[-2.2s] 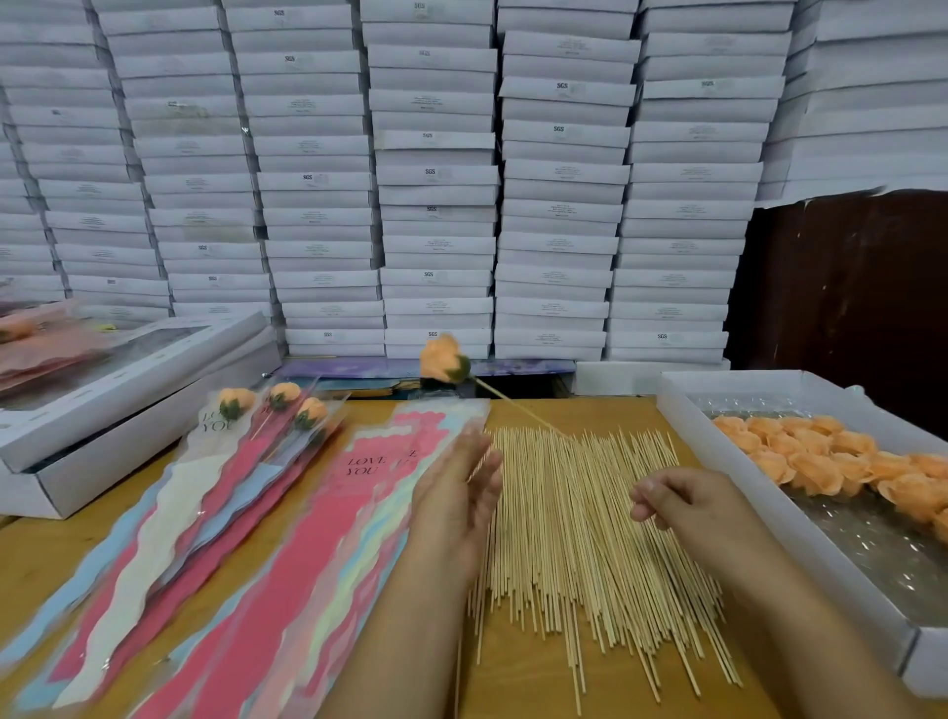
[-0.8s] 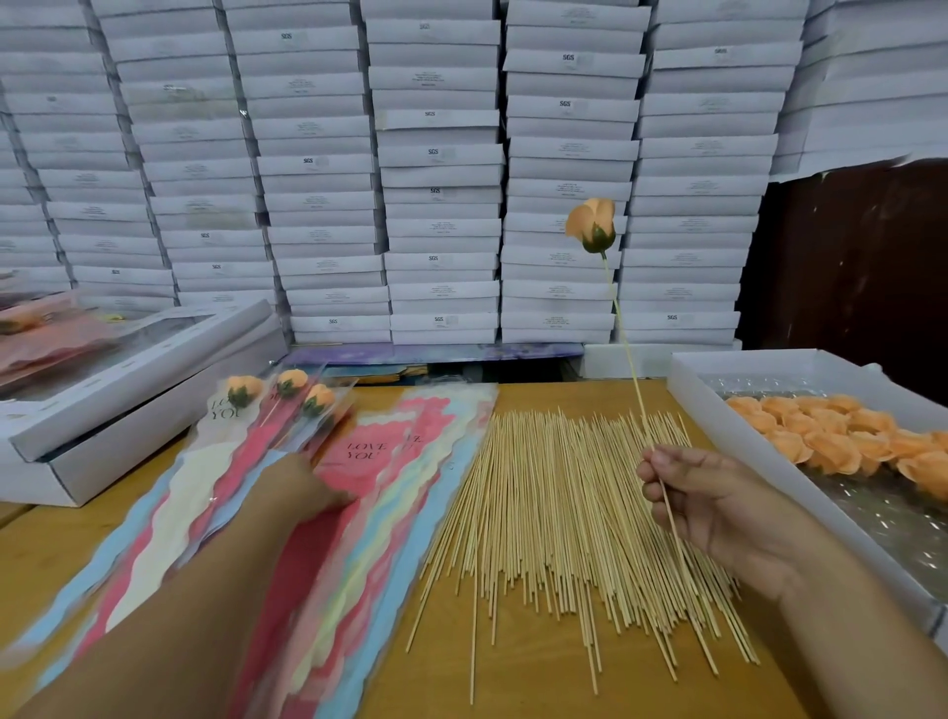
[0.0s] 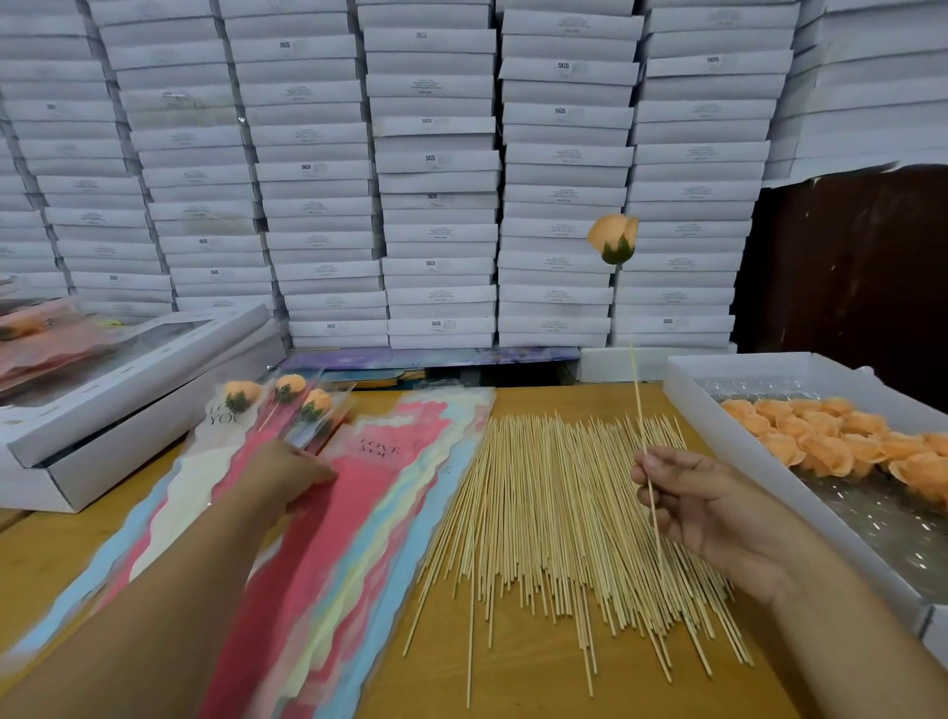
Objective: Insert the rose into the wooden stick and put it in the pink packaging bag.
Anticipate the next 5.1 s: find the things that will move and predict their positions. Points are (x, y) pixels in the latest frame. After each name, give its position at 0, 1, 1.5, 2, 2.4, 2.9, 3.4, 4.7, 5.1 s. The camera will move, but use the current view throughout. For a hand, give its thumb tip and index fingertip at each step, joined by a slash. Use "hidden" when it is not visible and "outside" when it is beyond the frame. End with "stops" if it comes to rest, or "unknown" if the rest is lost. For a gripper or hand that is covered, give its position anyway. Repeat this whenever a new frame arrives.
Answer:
orange rose on wooden stick: (613, 239) (590, 261) (548, 264) (508, 303) (435, 330) (521, 290) (499, 315) (629, 137) (585, 203)
pink LOVE YOU packaging bag: (308, 551) (323, 545) (472, 573) (526, 627) (538, 631) (546, 648) (523, 654) (494, 666) (495, 667)
left hand: (330, 477)/(317, 481) (331, 439)/(337, 442) (492, 484)/(491, 441) (522, 583)/(554, 522) (518, 457)/(529, 457) (535, 502)/(557, 500) (532, 487)/(551, 498) (566, 540)/(550, 498) (561, 530)/(545, 489)
right hand: (638, 475)/(624, 461) (633, 483)/(615, 465) (612, 508)/(588, 484) (602, 515)/(578, 500) (585, 555)/(567, 547) (599, 513)/(576, 499) (585, 528)/(569, 522) (580, 373)/(581, 366) (565, 413)/(562, 404)

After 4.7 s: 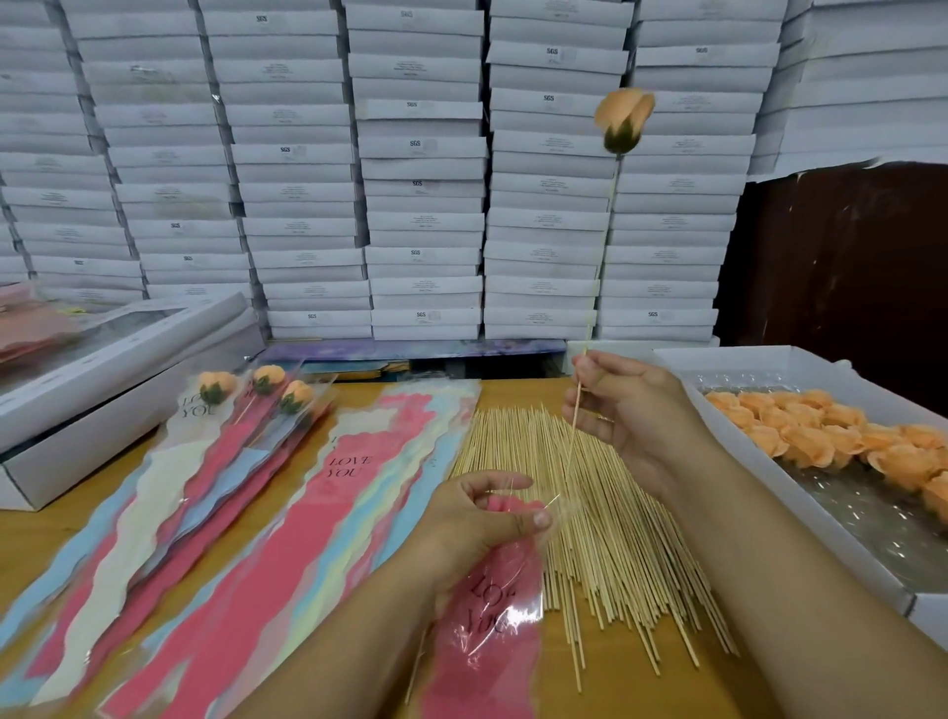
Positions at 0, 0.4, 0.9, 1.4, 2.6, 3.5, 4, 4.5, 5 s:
orange rose on wooden stick: (624, 120) (577, 189) (613, 146) (588, 201) (567, 208) (550, 277) (561, 277) (540, 313) (563, 321)
pink LOVE YOU packaging bag: (483, 667) (486, 668) (490, 667) (489, 667) (486, 670) (494, 661) (497, 663) (497, 653) (499, 641)
left hand: (555, 534)/(538, 491) (550, 524)/(533, 482) (544, 517)/(531, 482) (546, 512)/(530, 480) (542, 510)/(527, 480) (549, 517)/(540, 473) (545, 526)/(532, 475) stops
right hand: (570, 364)/(570, 356) (554, 405)/(550, 396) (570, 382)/(569, 374) (559, 402)/(558, 394) (540, 428)/(538, 420) (529, 461)/(526, 445) (560, 436)/(532, 423) (553, 433)/(517, 431) (577, 428)/(522, 439)

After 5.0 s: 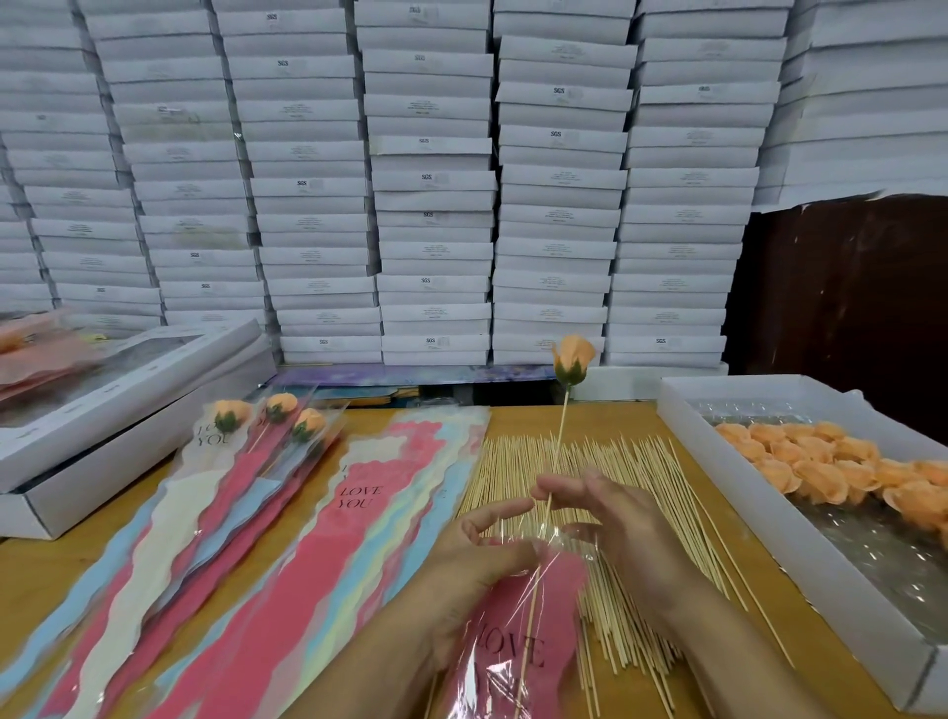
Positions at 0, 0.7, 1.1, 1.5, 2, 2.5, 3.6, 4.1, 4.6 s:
orange rose on wooden stick: (573, 360) (567, 408) (573, 420) (559, 436) (536, 464) (554, 505) (523, 573) (505, 617) (507, 560)
pink LOVE YOU packaging bag: (511, 686) (520, 658) (526, 656) (522, 651) (511, 654) (522, 658) (520, 653) (499, 655) (513, 642)
left hand: (561, 566)/(541, 506) (564, 573)/(546, 515) (561, 578)/(550, 521) (554, 564)/(545, 518) (548, 552)/(544, 514) (558, 577)/(549, 527) (534, 531)/(531, 517) (494, 506)/(518, 498) (455, 470)/(475, 452)
right hand: (588, 467)/(533, 477) (577, 463)/(522, 487) (593, 465)/(541, 461) (586, 469)/(538, 461) (569, 476)/(517, 503) (565, 488)/(553, 471) (515, 551)/(513, 539) (510, 555)/(501, 575) (502, 592)/(497, 527)

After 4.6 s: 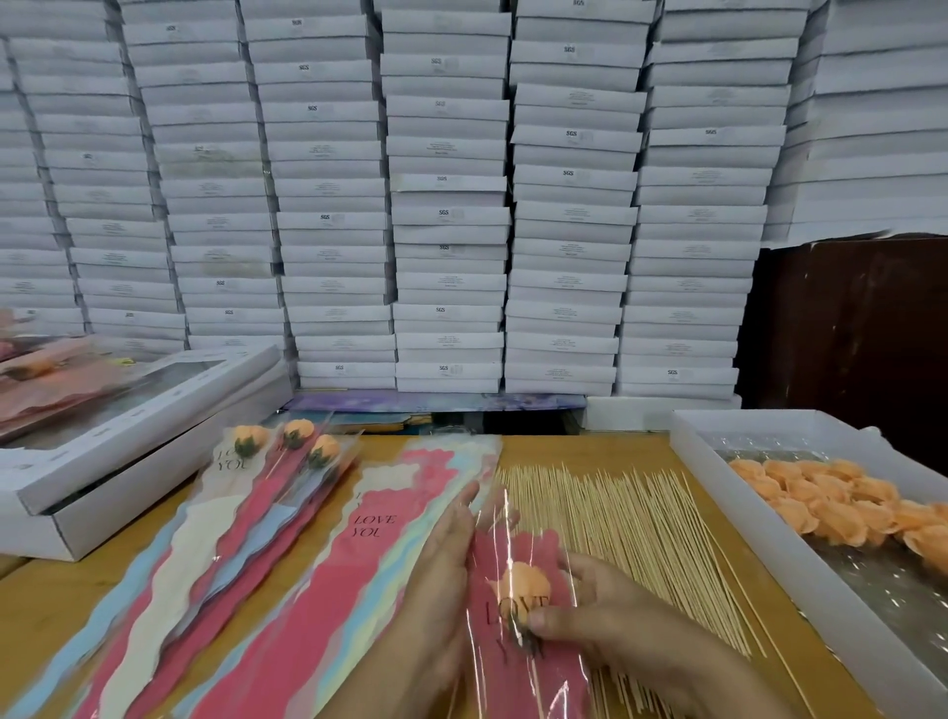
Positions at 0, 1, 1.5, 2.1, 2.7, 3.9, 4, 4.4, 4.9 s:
orange rose on wooden stick: (521, 596) (593, 466) (613, 435) (656, 407) (390, 330) (296, 421) stops
pink LOVE YOU packaging bag: (529, 682) (574, 619) (579, 591) (588, 560) (327, 512) (202, 556) stops
left hand: (471, 503)/(490, 485) (590, 642)/(596, 626) (596, 657)/(596, 634) (571, 612)/(561, 621) (334, 511)/(336, 507) (480, 529)/(472, 497) (545, 552)/(534, 522) (575, 585)/(566, 556) (573, 582)/(566, 552)
right hand: (517, 629)/(511, 561) (575, 538)/(573, 538) (580, 537)/(577, 530) (599, 517)/(588, 516) (610, 511)/(591, 510) (613, 524)/(590, 510) (612, 524)/(590, 512) (605, 523)/(591, 502) (817, 495)/(799, 470)

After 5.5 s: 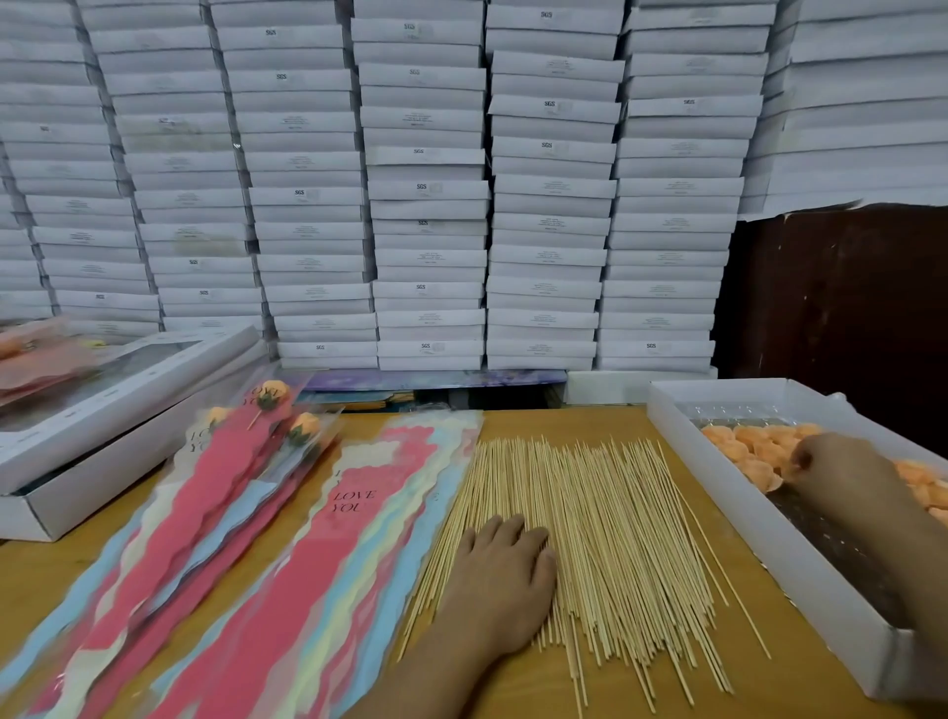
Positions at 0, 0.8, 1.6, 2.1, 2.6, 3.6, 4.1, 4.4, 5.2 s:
orange rose head: (794, 474) (533, 512) (477, 475) (439, 462) (414, 457) (424, 462) (425, 466) stops
thin wooden stick: hidden hidden (605, 570) (621, 484) (613, 517) (610, 526) (607, 531) stops
left hand: (547, 545)/(544, 518) (540, 528)/(537, 534) (498, 486)/(500, 485) (462, 470)/(473, 472) (436, 461)/(445, 461) (448, 467)/(455, 465) (448, 471)/(454, 471) stops
right hand: (802, 477)/(799, 475) (567, 482)/(560, 461) (601, 558)/(624, 575) (625, 498)/(609, 481) (604, 518)/(600, 534) (597, 524)/(596, 543) (588, 533)/(594, 547) (595, 519)/(592, 544) (590, 531)/(591, 545)

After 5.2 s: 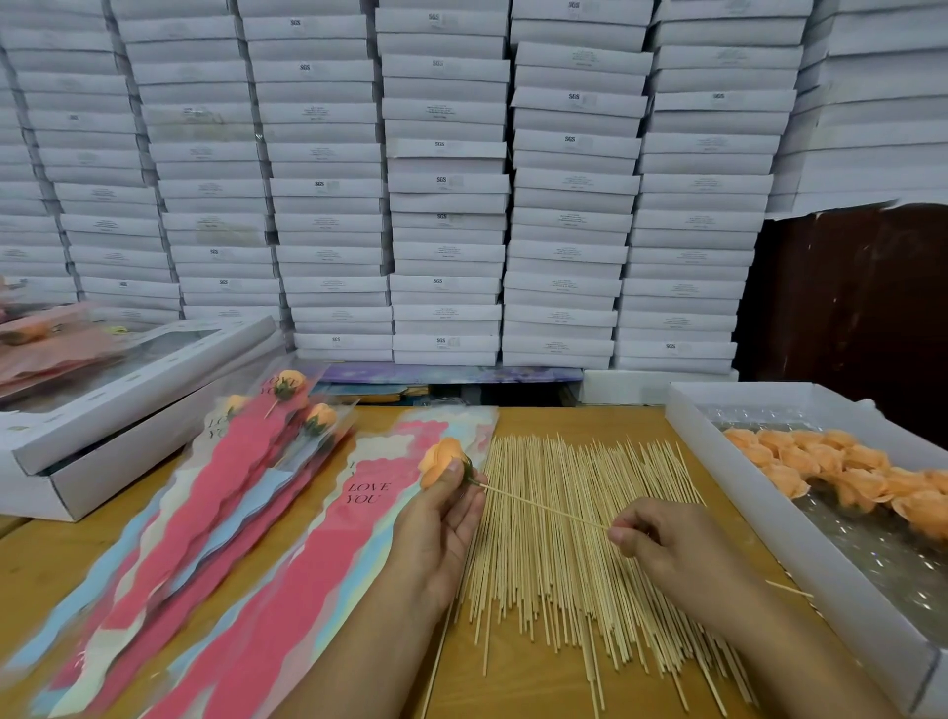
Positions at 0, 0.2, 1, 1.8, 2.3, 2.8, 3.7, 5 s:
orange rose head: (444, 464) (444, 464) (474, 402) (630, 354) (633, 336) (630, 335) (615, 339) (628, 345)
pink LOVE YOU packaging bag: (298, 596) (298, 596) (298, 596) (303, 599) (296, 597) (291, 598) (277, 575) (562, 599)
left hand: (467, 469)/(474, 470) (467, 469)/(474, 470) (485, 456)/(493, 455) (373, 478)/(374, 479) (351, 530)/(303, 529) (348, 530)/(296, 513) (283, 489)/(283, 509) (570, 564)/(568, 549)
right hand: (608, 531)/(610, 546) (608, 530)/(609, 553) (620, 505)/(607, 522) (625, 509)/(607, 492) (622, 512)/(607, 494) (623, 511)/(604, 492) (620, 519)/(599, 499) (628, 519)/(606, 501)

